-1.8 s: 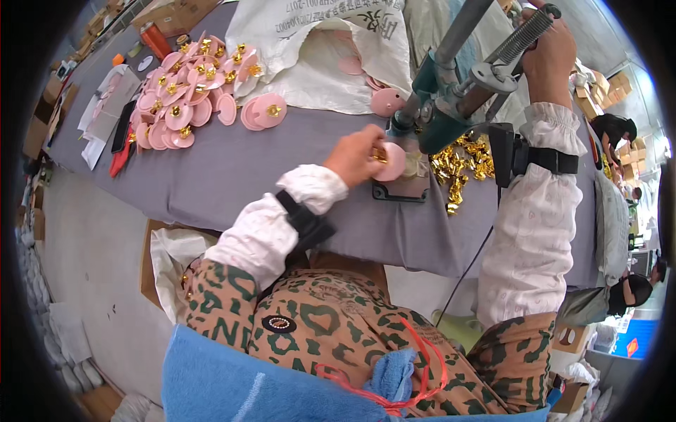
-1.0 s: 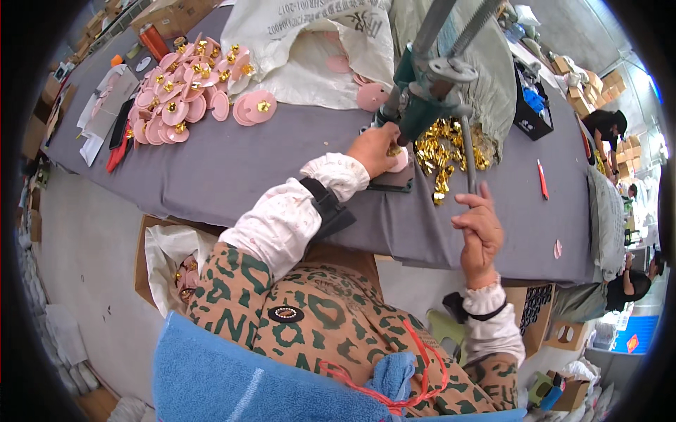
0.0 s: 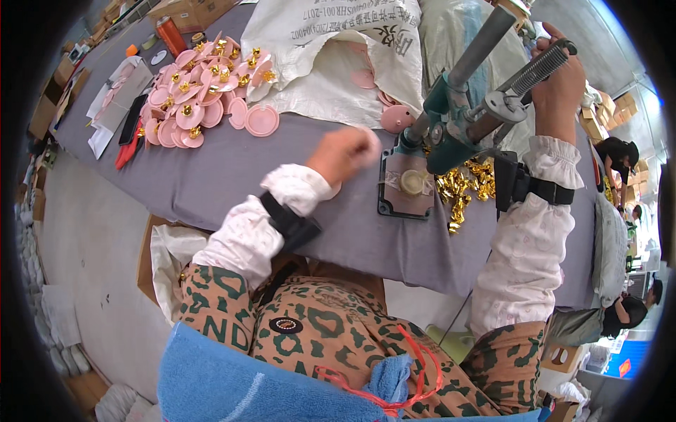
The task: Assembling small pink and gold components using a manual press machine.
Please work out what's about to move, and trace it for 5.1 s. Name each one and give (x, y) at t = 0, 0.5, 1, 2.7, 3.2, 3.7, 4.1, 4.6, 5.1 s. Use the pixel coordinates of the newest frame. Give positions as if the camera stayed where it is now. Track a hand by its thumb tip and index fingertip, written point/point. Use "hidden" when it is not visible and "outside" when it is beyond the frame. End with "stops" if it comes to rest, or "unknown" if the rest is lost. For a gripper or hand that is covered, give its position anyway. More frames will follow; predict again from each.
press lever with red knob: (524, 97) (519, 95) (528, 180) (532, 89) (523, 95) (514, 102) (514, 99) (490, 210) (525, 107)
pink disc with gold knob: (367, 148) (408, 181) (413, 185) hidden hidden hidden hidden hidden hidden
pink disc with gold knob: (262, 120) (262, 120) (262, 120) (262, 120) (267, 126) (331, 157) (414, 184) (418, 184) (362, 177)
left hand: (369, 155)/(368, 148) (400, 185)/(400, 157) (409, 182)/(404, 149) (182, 226)/(177, 219) (271, 129)/(265, 119) (328, 156)/(323, 135) (412, 185)/(412, 149) (415, 187)/(414, 148) (364, 178)/(361, 145)
right hand: (556, 40)/(545, 25) (548, 35)/(541, 26) (571, 193)/(565, 175) (530, 37)/(533, 21) (544, 37)/(536, 21) (547, 37)/(540, 30) (550, 39)/(547, 26) (497, 265)/(482, 253) (548, 43)/(541, 28)

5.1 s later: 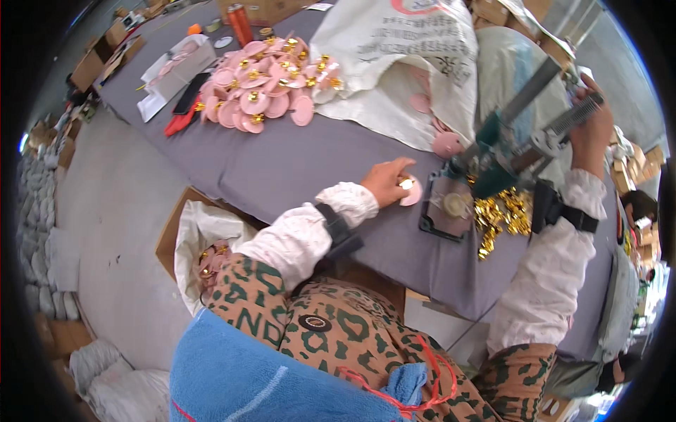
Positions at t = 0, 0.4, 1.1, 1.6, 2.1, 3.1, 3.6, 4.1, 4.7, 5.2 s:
press lever with red knob: (558, 146) (560, 139) (549, 127) (520, 232) (563, 151) (562, 133) (572, 133) (566, 135) (555, 139) (551, 133)
pink disc with gold knob: (408, 190) (368, 187) (368, 187) (368, 187) (368, 187) (223, 243) hidden hidden hidden hidden
pink disc with gold knob: (302, 110) (295, 102) (447, 199) (457, 207) (460, 204) (219, 239) hidden hidden hidden hidden
bunch of pink and gold discs: (254, 91) (254, 91) (254, 91) (254, 91) (254, 91) (254, 91) (246, 91) (284, 91) (314, 105) (312, 108)
pink disc with gold knob: hidden hidden hidden hidden hidden hidden hidden hidden (330, 110) (423, 186)
left hand: (407, 193)/(409, 162) (308, 119)/(306, 103) (446, 202)/(443, 187) (452, 208)/(452, 179) (458, 201)/(456, 184) (229, 226)/(222, 215) (250, 82)/(230, 80) (294, 93)/(283, 85) (331, 113)/(328, 97) (419, 184)/(418, 152)
right hand: (582, 88)/(578, 73) (585, 86)/(577, 71) (577, 73)/(573, 73) (519, 285)/(510, 268) (602, 111)/(596, 86) (589, 89)/(583, 70) (595, 100)/(587, 87) (589, 92)/(580, 78) (588, 87)/(580, 73) (583, 81)/(581, 73)

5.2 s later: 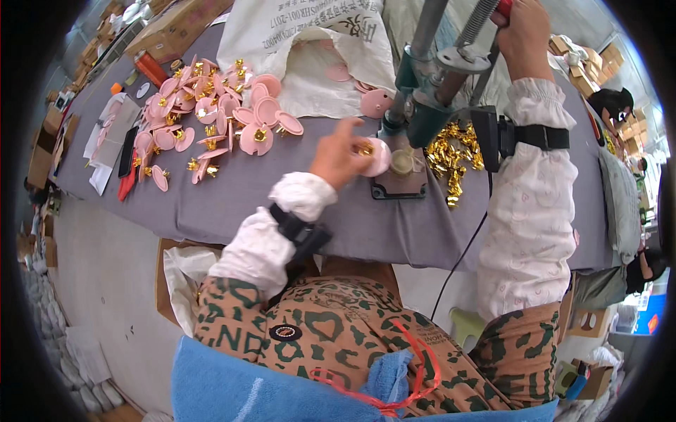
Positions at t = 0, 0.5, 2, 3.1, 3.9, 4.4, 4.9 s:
press lever with red knob: (491, 58) (513, 84) (489, 56) (507, 112) (502, 57) (497, 57) (491, 58)
pink disc with gold knob: (372, 156) (409, 163) hidden (323, 180) (264, 209) hidden hidden
pink disc with gold knob: (288, 123) (288, 123) (377, 156) (404, 165) (257, 205) hidden hidden
pink disc with gold knob: (201, 169) (201, 169) (201, 169) (201, 169) (201, 169) (205, 169) (331, 164)
left hand: (365, 156)/(355, 123) (406, 169)/(399, 124) (383, 166)/(378, 144) (405, 163)/(399, 139) (260, 206)/(255, 198) (204, 164)/(195, 159) (322, 167)/(314, 147)
right hand: outside (549, 45)/(540, 27) outside (568, 84)/(546, 70) outside outside outside

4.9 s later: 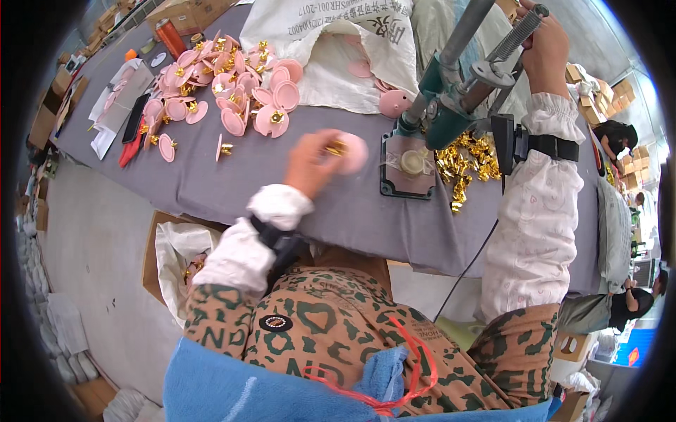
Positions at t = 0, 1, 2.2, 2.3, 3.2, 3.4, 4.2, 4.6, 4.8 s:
press lever with red knob: (513, 76) (497, 174) (516, 78) (518, 76) (525, 88) (525, 87) (526, 75) (526, 85) (524, 88)
pink disc with gold knob: (348, 153) (422, 166) (332, 165) (332, 165) (332, 165) (361, 183) hidden hidden hidden
pink disc with gold knob: hidden hidden (418, 163) (419, 164) (421, 164) (361, 174) hidden hidden hidden
pink disc with gold knob: (167, 147) (167, 147) (167, 147) (167, 147) (167, 147) (167, 147) (167, 147) (161, 148) (181, 148)
left hand: (336, 155)/(330, 134) (418, 164)/(417, 131) (417, 164)/(417, 132) (417, 164)/(416, 129) (422, 164)/(416, 138) (371, 165)/(364, 147) (183, 189)/(173, 173) (168, 151)/(163, 140) (197, 148)/(190, 138)
right hand: (526, 6)/(518, 4) (505, 234)/(490, 230) (535, 21)/(529, 11) (538, 16)/(533, 14) (553, 31)/(548, 18) (534, 25)/(530, 16) (541, 27)/(538, 13) (545, 27)/(536, 14) (538, 24)/(538, 10)

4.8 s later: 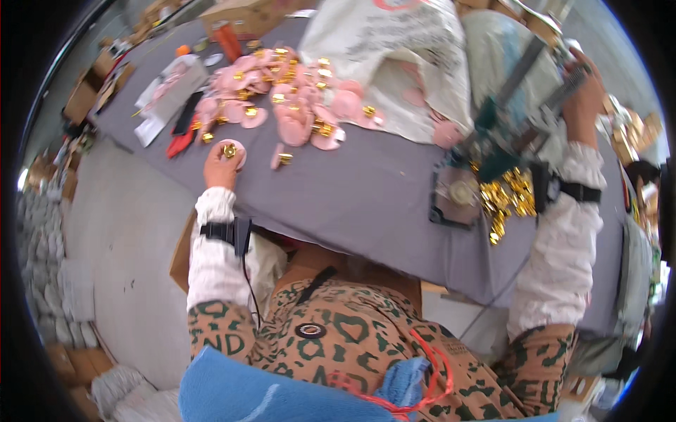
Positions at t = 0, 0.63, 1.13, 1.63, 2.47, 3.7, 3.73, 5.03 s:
press lever with red knob: (556, 124) (548, 124) (521, 216) (549, 127) (545, 122) (555, 121) stops
pink disc with gold knob: (230, 154) (458, 194) (459, 195) (437, 191) hidden (406, 209) (392, 210) hidden
pink disc with gold knob: hidden hidden hidden hidden (456, 193) (411, 202) (396, 203) hidden
pink disc with gold knob: (279, 156) (279, 156) (279, 156) (279, 156) (279, 156) (279, 156) (279, 156) (357, 165)
left hand: (246, 156)/(239, 146) (463, 201)/(457, 182) (462, 202)/(463, 168) (435, 193)/(437, 169) (457, 193)/(459, 158) (426, 187)/(420, 170) (415, 191)/(410, 175) (359, 175)/(358, 157)
right hand: (570, 62)/(570, 47) (572, 56)/(566, 45) (519, 270)/(512, 256) (574, 60)/(567, 48) (574, 56)/(568, 46) stops

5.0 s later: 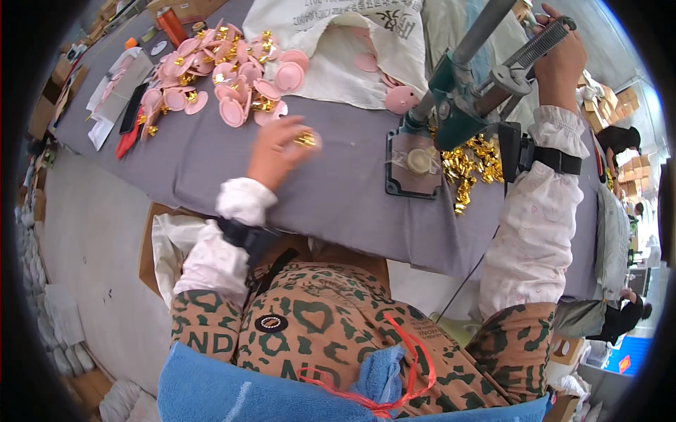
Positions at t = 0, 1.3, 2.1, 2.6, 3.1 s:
press lever with red knob: (525, 84) (535, 124) (530, 88) (520, 81) (534, 168)
pink disc with gold knob: (306, 139) (425, 163) (342, 170) stops
pink disc with gold knob: hidden hidden (233, 96) (409, 156) (417, 162)
left hand: (311, 150)/(309, 131) (431, 168)/(430, 145) (249, 102)/(255, 85) (410, 166)/(409, 149) (417, 167)/(414, 137)
right hand: (551, 20)/(547, 9) (608, 117)/(591, 93) (556, 26)/(549, 12) (553, 20)/(543, 7) (565, 196)/(566, 170)

